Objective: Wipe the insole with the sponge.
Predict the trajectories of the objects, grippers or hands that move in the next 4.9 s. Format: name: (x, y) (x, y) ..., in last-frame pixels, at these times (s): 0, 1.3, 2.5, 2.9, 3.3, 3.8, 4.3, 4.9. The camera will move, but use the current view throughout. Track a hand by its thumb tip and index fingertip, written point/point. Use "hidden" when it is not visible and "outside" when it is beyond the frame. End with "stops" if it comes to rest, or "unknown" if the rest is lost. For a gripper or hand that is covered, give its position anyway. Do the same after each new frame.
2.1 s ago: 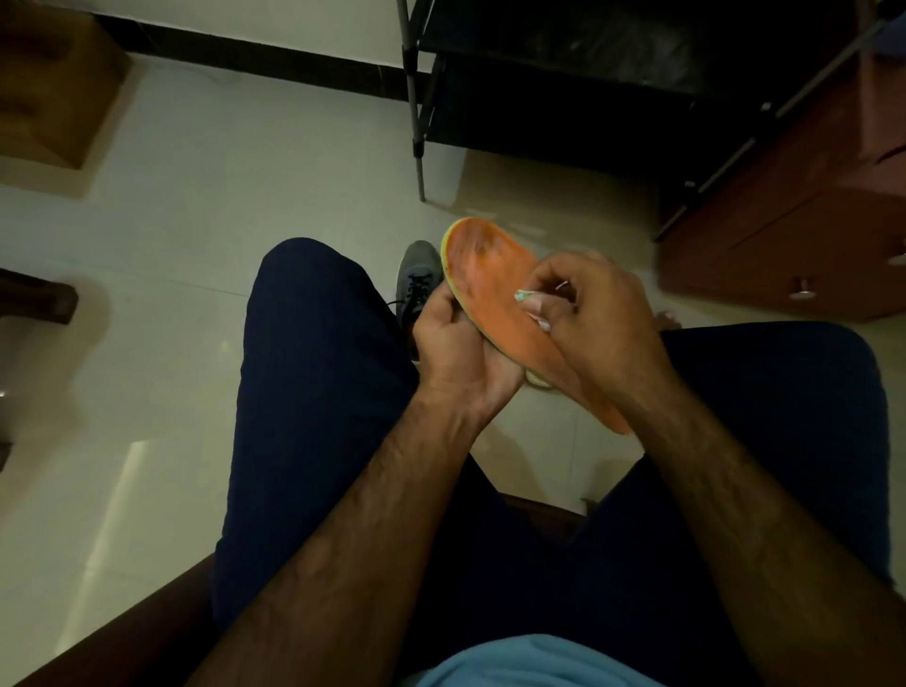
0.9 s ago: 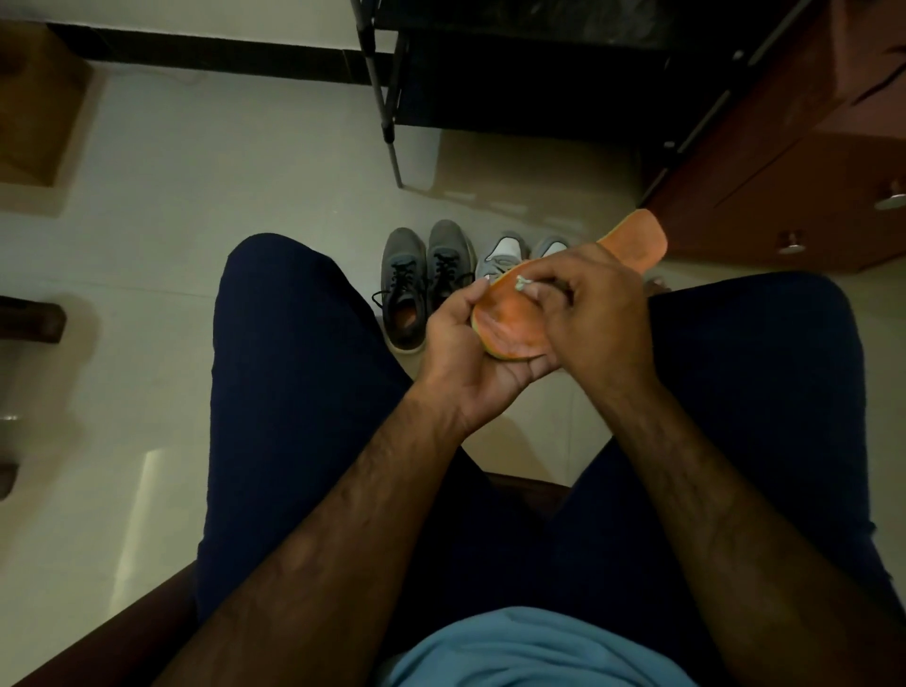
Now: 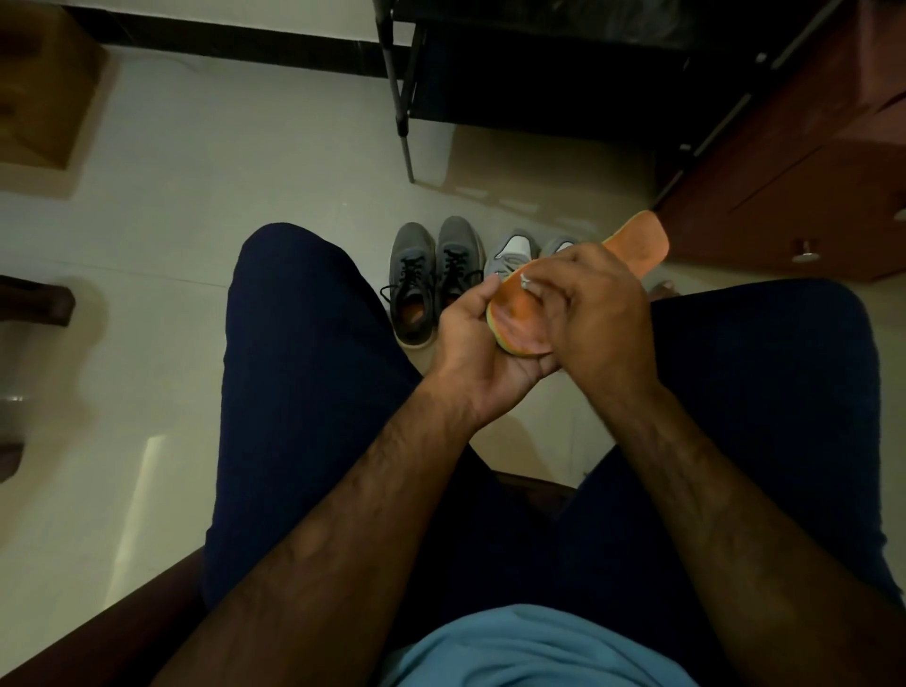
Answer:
orange insole: (578, 278) (569, 262) (551, 258) (541, 258) (547, 256) (543, 248) stops
small crumpled sponge: (527, 282) (502, 307) (537, 314) (511, 332) (529, 319) (527, 317) (502, 327) (504, 327)
left hand: (497, 283)/(551, 284) (488, 282)/(542, 290) (489, 276)/(521, 277) (485, 275)/(522, 275) (486, 275)/(524, 273) (483, 273)/(526, 272) stops
right hand: (541, 281)/(528, 274) (518, 311)/(503, 306) (549, 312)/(533, 307) (525, 336)/(506, 331) (540, 316)/(525, 310) (523, 323)/(535, 284) (501, 331)/(506, 287) (501, 332)/(506, 290)

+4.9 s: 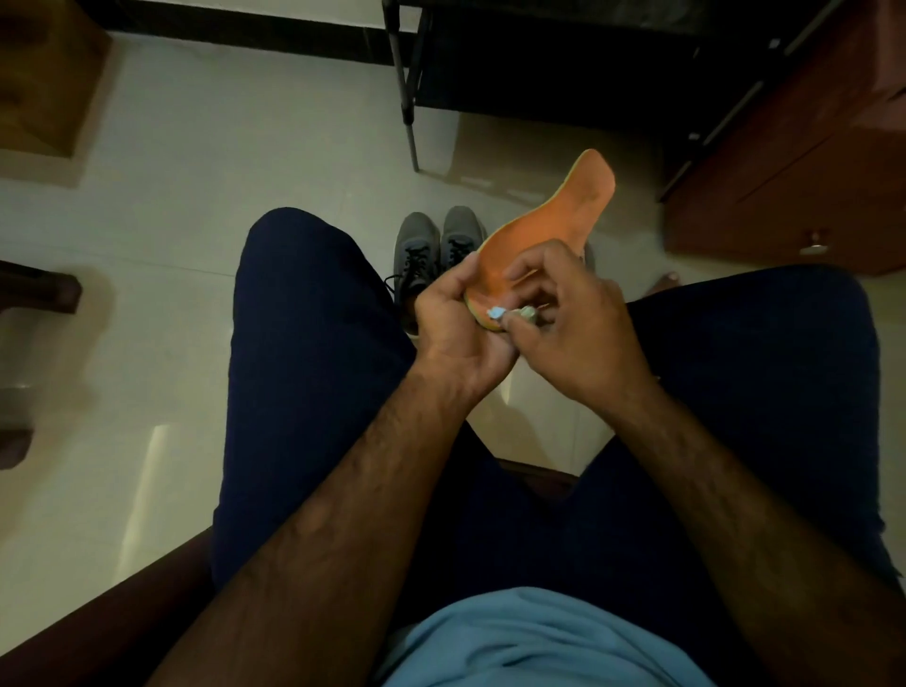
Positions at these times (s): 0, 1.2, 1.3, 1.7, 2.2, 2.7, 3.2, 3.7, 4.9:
small crumpled sponge: (510, 313) (501, 315) (516, 302) (536, 295) (540, 260) (508, 282) (495, 306) (485, 314) (475, 319)
left hand: (486, 260)/(537, 263) (482, 262)/(537, 270) (483, 264)/(540, 266) (488, 265)/(541, 265) (502, 271)/(546, 268) (489, 253)/(554, 266) (495, 268)/(563, 278) (488, 276)/(546, 292) unknown
right hand: (507, 318)/(512, 276) (497, 318)/(501, 270) (511, 305)/(521, 260) (525, 296)/(544, 243) (546, 264)/(547, 236) (512, 290)/(506, 268) (504, 295)/(488, 287) (489, 309)/(478, 306) (483, 317)/(477, 312)

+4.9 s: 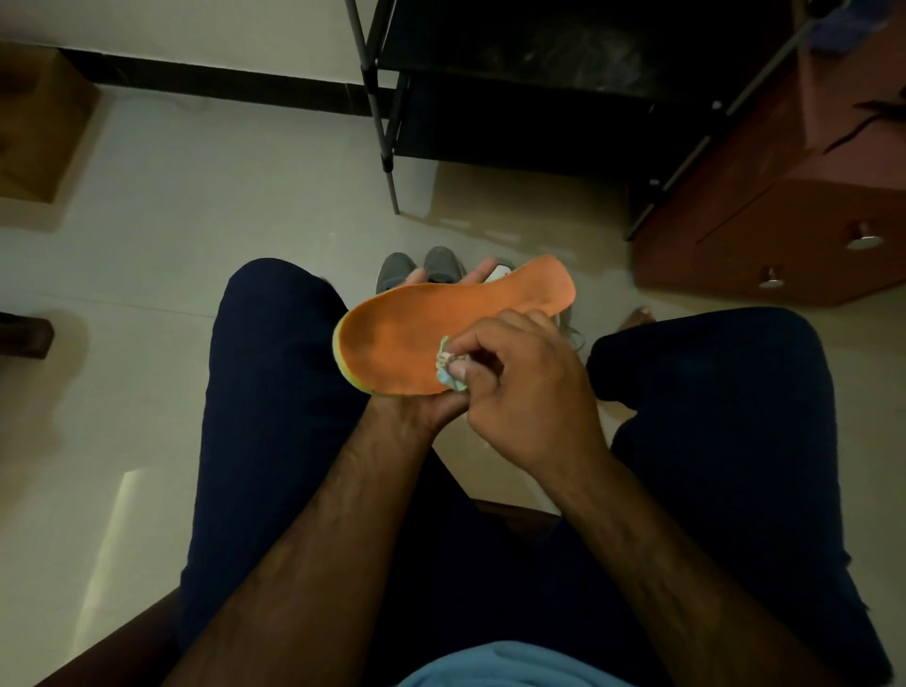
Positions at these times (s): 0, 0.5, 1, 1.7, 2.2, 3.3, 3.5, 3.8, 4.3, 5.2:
orange insole: hidden hidden (448, 260) outside outside outside outside outside hidden hidden
orange insole: hidden hidden hidden outside outside outside outside (617, 0) (483, 219) (468, 261)
small crumpled sponge: (449, 365) (468, 361) (535, 322) (632, 92) outside outside outside (679, 99) (527, 326) (511, 363)
right hand: (456, 363)/(450, 359) (478, 358)/(472, 355) (534, 314)/(527, 311) (618, 91)/(631, 70) outside outside outside (668, 112)/(677, 76) (534, 338)/(523, 316) (515, 361)/(512, 349)

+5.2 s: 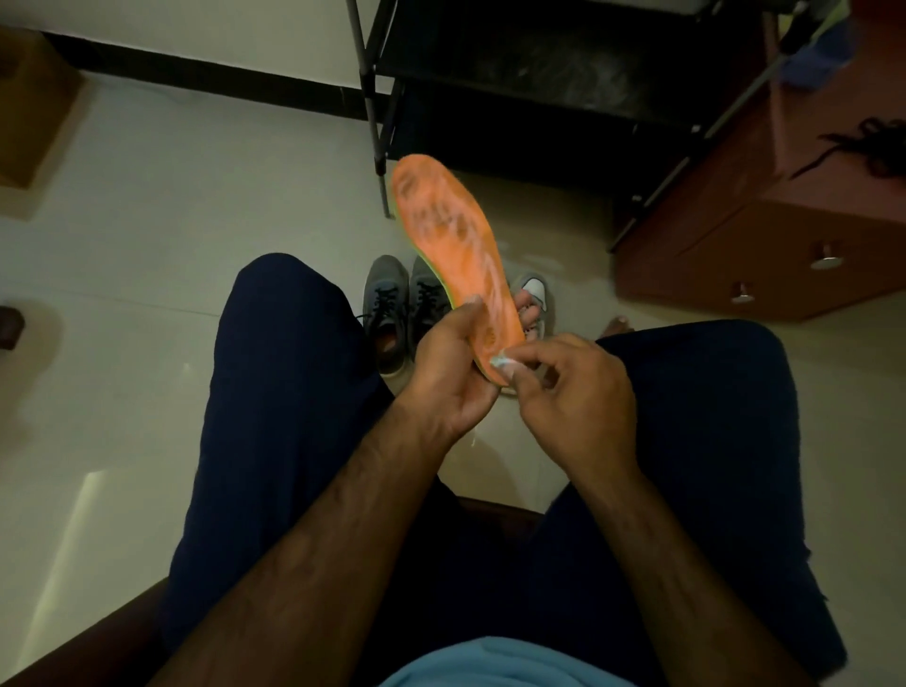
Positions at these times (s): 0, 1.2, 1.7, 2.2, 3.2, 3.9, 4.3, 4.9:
orange insole: (462, 263) (473, 279) (477, 276) (467, 290) (467, 283) (478, 292) (477, 275) (476, 284)
small crumpled sponge: (501, 363) (476, 379) (484, 354) (479, 381) (501, 369) (503, 371) (496, 343) (501, 344)
left hand: (479, 305)/(518, 307) (478, 313)/(516, 310) (485, 322)/(528, 329) (471, 322)/(523, 332) (472, 315)/(515, 322) (483, 323)/(522, 332) (471, 316)/(524, 325) (472, 316)/(525, 327)
right hand: (505, 361)/(502, 349) (479, 384)/(468, 371) (484, 346)/(477, 342) (484, 375)/(473, 367) (506, 367)/(501, 367) (502, 366)/(501, 367) (495, 340)/(494, 342) (495, 335)/(505, 338)

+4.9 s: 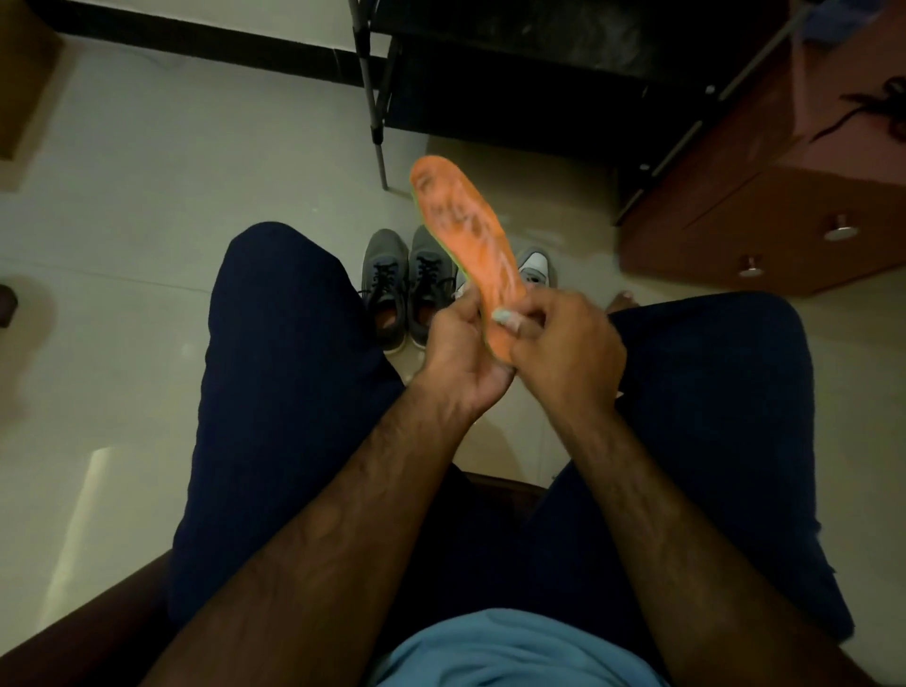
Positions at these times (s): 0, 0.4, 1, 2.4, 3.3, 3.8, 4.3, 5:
orange insole: (478, 255) (475, 231) (478, 218) (433, 257) (437, 259) (440, 260) (435, 259) (480, 253)
small crumpled sponge: (504, 317) (507, 311) (514, 306) (490, 318) (506, 313) (525, 301) (513, 339) (505, 319)
left hand: (474, 289)/(529, 300) (472, 288)/(508, 285) (468, 274)/(504, 274) (491, 305)/(526, 300) (498, 313)/(534, 305) (492, 311)/(528, 301) (481, 300)/(519, 291) (485, 276)/(536, 274)
right hand: (498, 308)/(508, 311) (514, 308)/(517, 307) (523, 307)/(524, 291) (501, 317)/(489, 305) (511, 312)/(508, 309) (526, 297)/(525, 299) (520, 335)/(517, 336) (506, 323)/(510, 317)

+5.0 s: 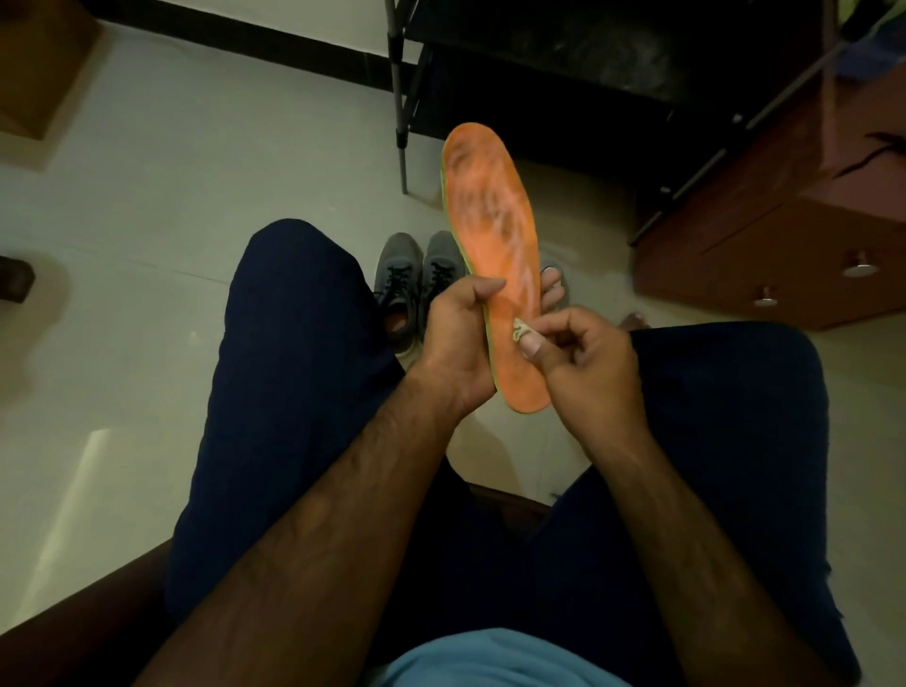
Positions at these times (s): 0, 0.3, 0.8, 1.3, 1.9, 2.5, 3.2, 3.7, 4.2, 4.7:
orange insole: (500, 263) (512, 278) (512, 289) (501, 300) (499, 301) (516, 286) (517, 292) (511, 289) (500, 289) (517, 283)
small crumpled sponge: (521, 331) (510, 337) (528, 304) (522, 309) (523, 298) (522, 299) (533, 294) (501, 321) (493, 334) (496, 355)
left hand: (503, 287)/(554, 289) (489, 252)/(556, 279) (495, 276)/(547, 290) (487, 283)/(548, 295) (483, 282)/(543, 296) (467, 267)/(544, 286) (467, 277)/(536, 295) (462, 274)/(531, 290) (464, 275)/(530, 287) (481, 268)/(529, 284)
right hand: (521, 335)/(525, 330) (513, 338)/(520, 336) (533, 298)/(537, 299) (526, 306)/(527, 315) (530, 295)/(529, 307) (529, 292)/(531, 299) (536, 285)/(535, 295) (507, 310)/(510, 317) (494, 326)/(491, 327) (500, 345)/(498, 348)

